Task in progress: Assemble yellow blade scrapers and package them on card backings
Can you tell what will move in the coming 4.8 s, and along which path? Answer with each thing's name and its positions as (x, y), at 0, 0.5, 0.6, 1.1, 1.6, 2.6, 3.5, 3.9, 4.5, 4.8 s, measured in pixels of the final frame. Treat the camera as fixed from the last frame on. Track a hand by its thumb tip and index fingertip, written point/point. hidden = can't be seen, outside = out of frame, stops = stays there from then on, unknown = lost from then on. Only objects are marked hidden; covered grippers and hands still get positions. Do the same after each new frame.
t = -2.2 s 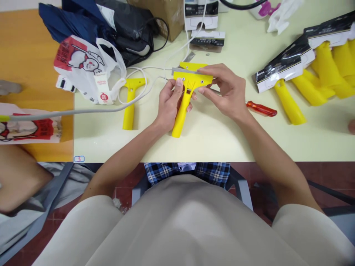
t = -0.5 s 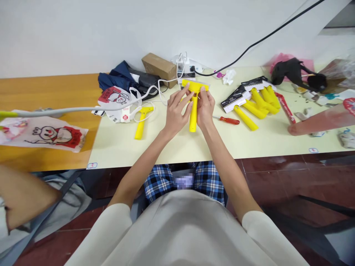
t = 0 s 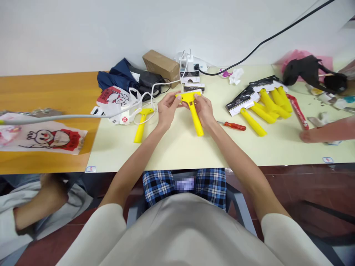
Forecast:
yellow blade scraper: (193, 109) (191, 115) (190, 116) (189, 119) (189, 119) (188, 121) (192, 112) stops
left hand: (183, 95)/(180, 92) (180, 99)/(179, 102) (181, 102)/(182, 102) (184, 108)/(186, 103) (183, 106)/(184, 105) (181, 99)/(183, 105) (184, 102)/(184, 105) (184, 103)/(185, 103) (179, 101)/(180, 102) (176, 102)/(180, 103)
right hand: (194, 92)/(192, 97) (190, 100)/(189, 104) (188, 102)/(187, 107) (183, 105)/(183, 111) (183, 106)/(183, 113) (181, 108)/(182, 115) (191, 99)/(191, 105) (190, 98)/(189, 99) (188, 99)/(194, 103) (188, 98)/(195, 107)

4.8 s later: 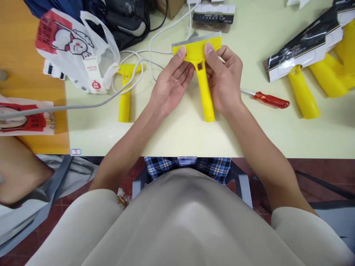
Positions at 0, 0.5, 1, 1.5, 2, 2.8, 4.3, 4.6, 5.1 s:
yellow blade scraper: (202, 74) (202, 76) (194, 69) (172, 63) (196, 94) (184, 91) (186, 100) (189, 97) (192, 93)
small metal screw: hidden hidden hidden (222, 97) (214, 87) (195, 63) hidden hidden (199, 69)
left hand: (178, 51)/(186, 53) (185, 53)/(189, 58) (177, 43)/(192, 50) (153, 33)/(165, 32) (193, 60)/(197, 71) (184, 62)/(187, 61) (197, 72)/(195, 72) (194, 65)/(197, 70) (190, 63)/(196, 66)
right hand: (204, 38)/(213, 62) (201, 40)/(209, 63) (223, 31)/(203, 55) (231, 73)/(222, 72) (219, 92)/(220, 91) (201, 67)/(199, 64) (194, 89)/(199, 68) (201, 78)/(207, 70) (209, 78)/(211, 72)

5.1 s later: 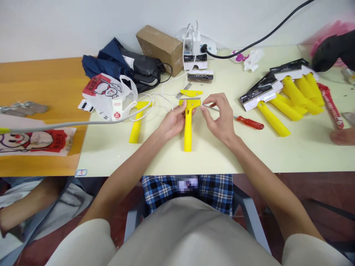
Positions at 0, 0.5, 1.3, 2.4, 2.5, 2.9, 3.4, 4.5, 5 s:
yellow blade scraper: (189, 120) (187, 118) (189, 112) stops
left hand: (186, 100)/(191, 103) (184, 100)/(188, 101) (185, 99)/(187, 96) (181, 96)/(185, 98) (181, 98)/(185, 98) (182, 99)/(186, 98) (183, 99)/(186, 99) (182, 99)/(184, 99) (182, 98)/(182, 100)
right hand: (200, 109)/(201, 106) (181, 115)/(177, 118) (197, 94)/(201, 96) (193, 101)/(199, 100) (193, 101)/(198, 100) (194, 100)/(197, 100) (195, 100)/(196, 100) (194, 98)/(194, 99) (194, 99)/(194, 98)

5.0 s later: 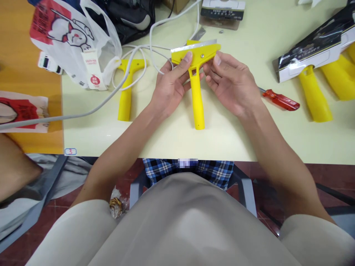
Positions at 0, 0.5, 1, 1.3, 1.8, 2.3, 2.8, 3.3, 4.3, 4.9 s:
yellow blade scraper: (195, 80) (196, 81) (195, 82) (195, 82) (195, 83) (196, 85) (202, 87) (206, 84) (204, 80) (201, 75)
small metal screw: (202, 56) (203, 57) (203, 58) (203, 58) (203, 58) (207, 65) (211, 66) (210, 60) hidden hidden
left hand: (190, 54)/(191, 57) (192, 55)/(193, 57) (194, 55)/(192, 57) (193, 57)/(191, 57) (196, 58)/(193, 59) (198, 56)/(196, 61) (202, 64)/(203, 66) (197, 60)/(208, 59) (200, 52)/(198, 58) (210, 37)/(206, 49)
right hand: (212, 55)/(210, 55) (209, 61)/(211, 59) (206, 61)/(207, 64) (209, 61)/(209, 63) (207, 60)/(204, 64) (207, 62)/(205, 69) (210, 62)/(211, 74) (215, 57)/(214, 76) (217, 49)/(218, 60) (227, 53)/(223, 50)

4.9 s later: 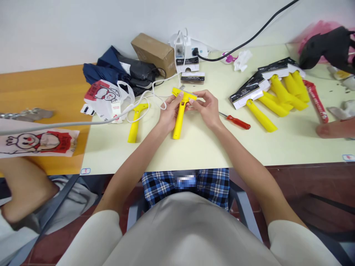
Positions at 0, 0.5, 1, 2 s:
red-handled screwdriver: (230, 118) (230, 118) (230, 118) (205, 34)
left hand: (184, 91)/(183, 97) (184, 100)/(182, 100) stops
right hand: (189, 101)/(194, 96) (186, 105)/(190, 99) (197, 109)/(203, 95) outside

